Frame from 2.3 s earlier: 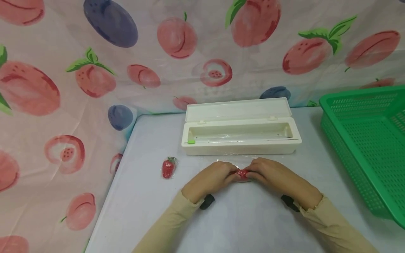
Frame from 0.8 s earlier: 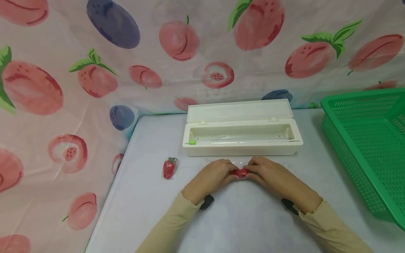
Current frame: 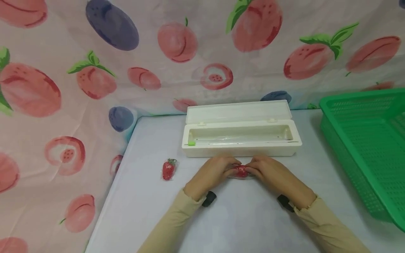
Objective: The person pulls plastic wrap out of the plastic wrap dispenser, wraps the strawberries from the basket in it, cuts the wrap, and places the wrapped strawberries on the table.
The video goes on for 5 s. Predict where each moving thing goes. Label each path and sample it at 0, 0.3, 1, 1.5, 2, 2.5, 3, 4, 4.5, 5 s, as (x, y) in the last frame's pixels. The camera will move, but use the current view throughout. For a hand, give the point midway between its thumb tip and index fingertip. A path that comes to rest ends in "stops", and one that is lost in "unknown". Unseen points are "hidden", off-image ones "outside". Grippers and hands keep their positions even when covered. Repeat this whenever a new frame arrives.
red strawberry in plastic wrap: (241, 171) (241, 174) (239, 173) (241, 169) (244, 169) (241, 161) (241, 159) (238, 164) (236, 165) (237, 169)
left hand: (241, 169) (241, 172) (243, 177) (243, 173) (245, 175) (243, 165) (242, 163) (236, 159) (235, 163) (237, 170)
right hand: (247, 171) (245, 170) (245, 167) (250, 161) (247, 157) (241, 162) (239, 161) (239, 169) (244, 166) (244, 160)

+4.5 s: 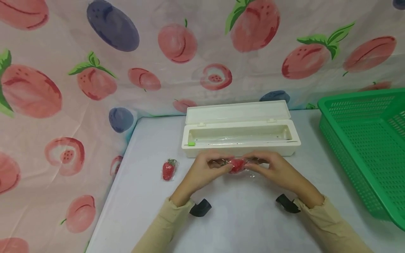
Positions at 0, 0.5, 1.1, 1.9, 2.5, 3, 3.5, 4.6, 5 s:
red strawberry in plastic wrap: (235, 165) (236, 169) (239, 167) (239, 160) (238, 157) (238, 154) (240, 157) (235, 153) (235, 154)
left hand: (235, 163) (237, 170) (238, 167) (238, 161) (237, 159) (237, 159) (237, 160) (233, 151) (235, 153)
right hand: (243, 165) (243, 160) (243, 156) (241, 155) (236, 156) (236, 151) (240, 156) stops

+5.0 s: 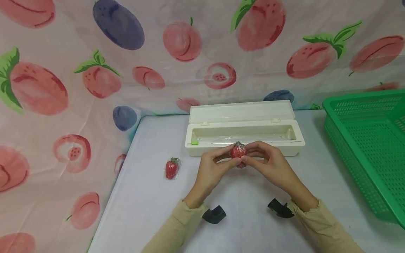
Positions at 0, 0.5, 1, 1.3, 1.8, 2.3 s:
red strawberry in plastic wrap: (239, 153) (234, 155) (211, 161) (196, 165) (190, 172) (189, 171)
left hand: (239, 152) (234, 154) (212, 159) (197, 162) (192, 168) (191, 167)
right hand: (242, 155) (240, 157) (249, 159) (257, 161) (267, 165) (267, 166)

